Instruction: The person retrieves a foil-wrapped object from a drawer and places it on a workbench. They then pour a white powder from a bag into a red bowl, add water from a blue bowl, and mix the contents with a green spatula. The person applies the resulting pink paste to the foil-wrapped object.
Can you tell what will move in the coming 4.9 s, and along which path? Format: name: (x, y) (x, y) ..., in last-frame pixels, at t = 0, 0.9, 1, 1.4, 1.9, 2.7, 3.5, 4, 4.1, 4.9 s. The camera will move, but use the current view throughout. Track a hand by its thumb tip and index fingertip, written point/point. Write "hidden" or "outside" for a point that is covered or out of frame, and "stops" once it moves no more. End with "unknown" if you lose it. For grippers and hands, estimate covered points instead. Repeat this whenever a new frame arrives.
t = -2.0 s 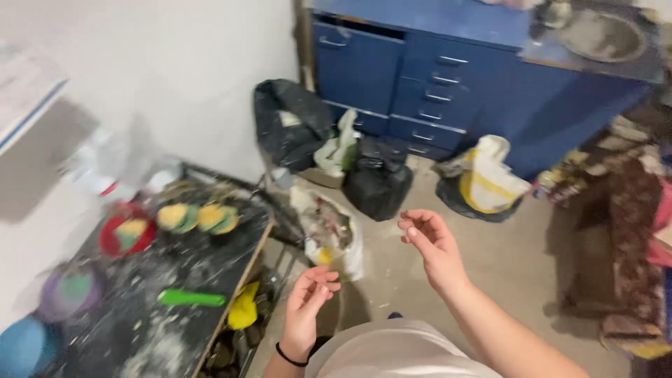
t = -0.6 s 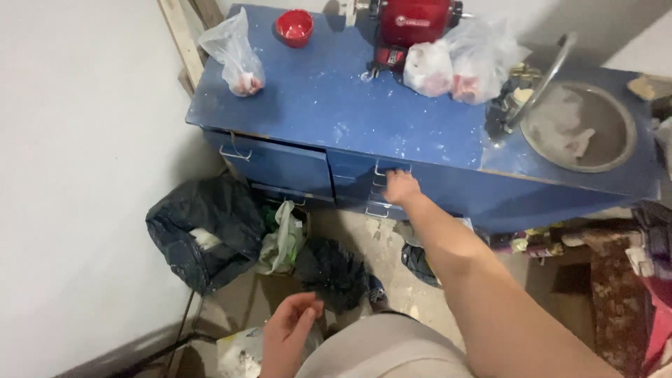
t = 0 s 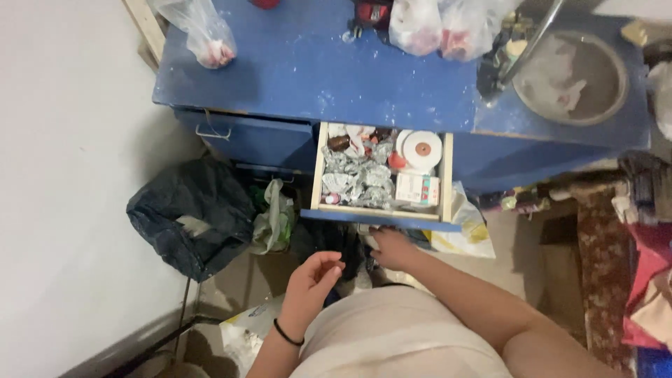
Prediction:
rounded silver upper dental tray: (376, 174) (376, 174) (376, 174) (379, 169) (352, 196) (304, 243) (317, 246) (326, 260) (307, 284) outside
U-shaped silver lower dental tray: hidden hidden hidden hidden hidden (365, 177) (372, 172) (327, 214) (300, 245) outside
left hand: (337, 268)/(341, 258) (325, 264)/(327, 252) (325, 262)/(328, 251) (333, 258)/(336, 247) (350, 198)/(345, 188) (299, 234)/(298, 222) (308, 235)/(307, 237) (307, 230)/(317, 238) (288, 253)/(297, 275) outside
right hand: (370, 253)/(370, 228) (384, 177)/(386, 172) (383, 182)/(389, 170) (391, 176)/(395, 172) (374, 209)/(366, 208) (365, 185)/(371, 180) (383, 176)/(388, 170) (347, 217)/(346, 218) (318, 221)/(312, 229) outside

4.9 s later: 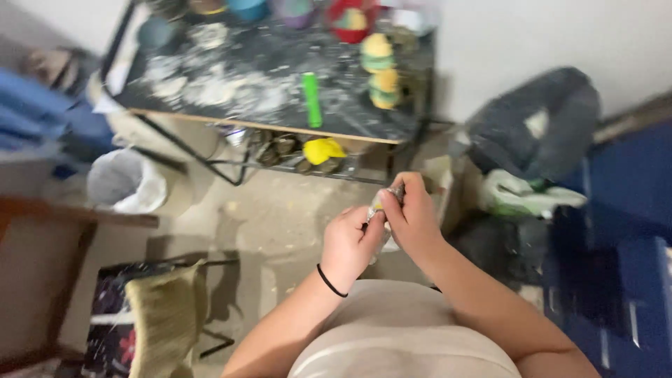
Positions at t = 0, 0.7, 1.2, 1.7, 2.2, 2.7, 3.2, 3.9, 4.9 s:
rounded silver upper dental tray: (385, 236) (266, 206) (230, 120) (211, 73) (209, 59) stops
U-shaped silver lower dental tray: (383, 202) (262, 166) (251, 96) (243, 68) (248, 60) stops
left hand: (378, 213)/(373, 232) (254, 174)/(258, 184) (240, 98)/(228, 114) (216, 51)/(218, 55) (212, 62)/(217, 53) (306, 147)/(318, 143) (428, 302)/(437, 303) (654, 282)/(652, 283) (641, 250)/(632, 247)
right hand: (386, 194)/(396, 194) (251, 157)/(264, 161) (249, 73)/(255, 90) (246, 59)/(257, 59) (296, 110)/(300, 105) (389, 226)/(382, 236) (516, 377)/(519, 376) outside outside

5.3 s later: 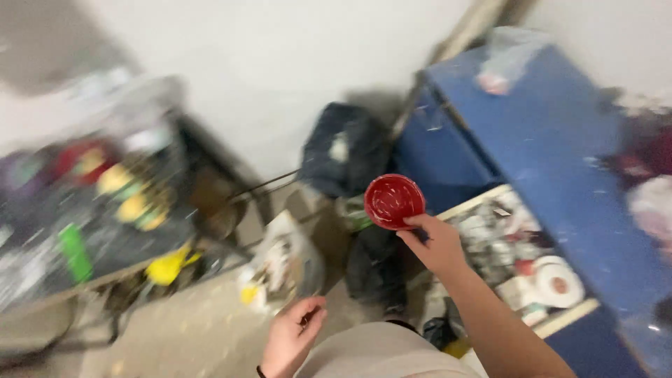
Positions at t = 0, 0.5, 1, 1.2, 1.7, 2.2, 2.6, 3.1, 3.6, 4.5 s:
red mixing bowl: (395, 202) (85, 371) outside outside (31, 256) outside outside outside stops
green spatula: (75, 253) (75, 253) (75, 253) (75, 253) (75, 253) (75, 253) (81, 239) (55, 252) stops
white and red powder bag: (102, 112) (102, 112) (102, 112) (102, 112) (102, 112) (102, 112) (102, 112) (102, 112) (87, 118) outside
left hand: (321, 312)/(324, 306) outside outside outside outside outside outside (35, 135)/(34, 122) (60, 100)/(66, 103) outside
right hand: (402, 234)/(406, 222) (158, 351)/(166, 342) outside/(8, 297) outside (87, 272)/(79, 245) (22, 264)/outside (99, 253)/(94, 249) (65, 171)/(65, 170) (38, 107)/(42, 101) outside/(7, 232)

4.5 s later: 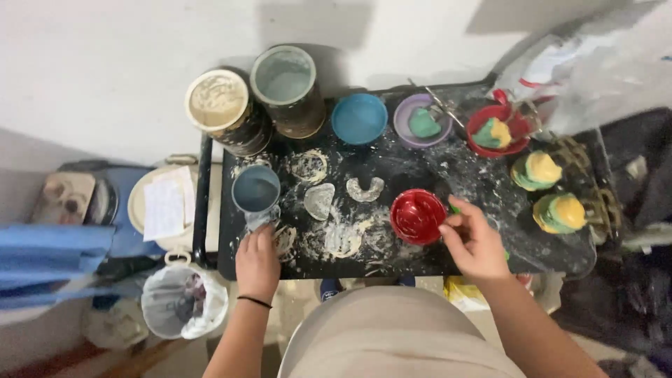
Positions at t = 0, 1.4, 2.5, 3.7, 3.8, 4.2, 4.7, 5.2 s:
white and red powder bag: (536, 68) outside (336, 277) (345, 284) (344, 282) (354, 280) (340, 279) (409, 276)
left hand: (270, 241)/(270, 229) outside (288, 251)/(291, 255) (305, 252)/(321, 265) (303, 258)/(323, 272) (285, 273)/(300, 286) (294, 263)/(285, 238) (308, 271)/(284, 232)
right hand: (443, 231)/(452, 201) (566, 273)/(564, 258) (411, 210)/(401, 224) (440, 229)/(410, 236) (433, 232)/(406, 240) (431, 225)/(413, 237) (430, 247)/(421, 238) (525, 275)/(501, 287)

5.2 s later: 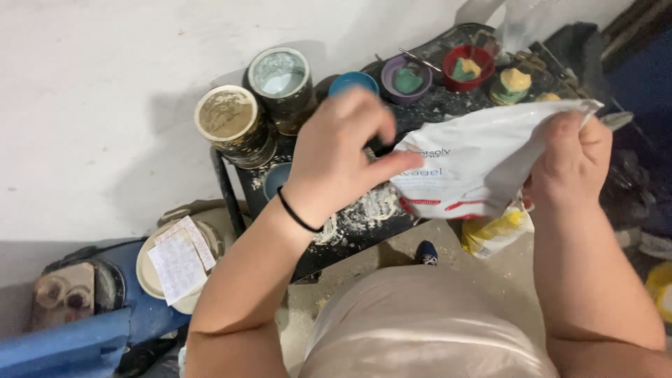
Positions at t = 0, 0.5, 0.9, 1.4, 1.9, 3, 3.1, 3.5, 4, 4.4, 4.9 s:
white and red powder bag: (478, 166) (613, 104) (625, 95) (509, 130) (491, 132) (487, 128) (487, 128) (489, 128) (491, 126) (492, 125) (497, 125)
left hand: (421, 159)/(385, 142) (620, 68)/(583, 66) (632, 58)/(589, 70) (446, 137)/(438, 138) (434, 144)/(415, 153) (435, 141)/(417, 152) (436, 140)/(419, 151) stops
right hand: (569, 114)/(549, 146) outside/(669, 149) (558, 163)/(525, 133) (523, 151)/(535, 128) (520, 148)/(538, 117) (520, 140)/(539, 112) (522, 140)/(540, 114) (524, 140)/(539, 113) (527, 138)/(543, 116) stops

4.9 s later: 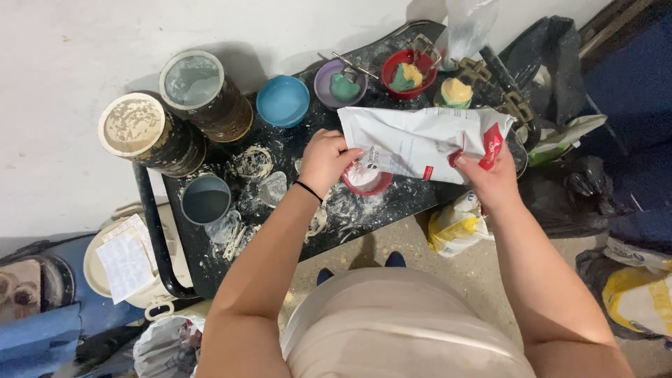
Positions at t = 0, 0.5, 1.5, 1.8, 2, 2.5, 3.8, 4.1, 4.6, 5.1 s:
red mixing bowl: (366, 176) (366, 176) (366, 176) (366, 176) (366, 176) (366, 176) (366, 176) (366, 176) (367, 165) (312, 193)
white and red powder bag: (423, 143) (428, 143) (432, 143) (444, 152) (442, 155) (449, 149) outside outside (405, 13) (405, 13)
left hand: (363, 153)/(346, 159) (364, 153)/(348, 158) (365, 152)/(349, 157) (379, 147)/(367, 148) (396, 140)/(385, 138) (403, 129)/(395, 124) outside outside (363, 89)/(365, 69) (298, 204)/(299, 192)
right hand: (455, 158)/(473, 134) (456, 159)/(475, 137) (459, 160)/(477, 139) (468, 178)/(475, 163) (459, 193)/(461, 176) (456, 191)/(460, 176) (560, 182)/(548, 177) (554, 180)/(544, 175) (385, 171)/(380, 166) (335, 159)/(331, 172)

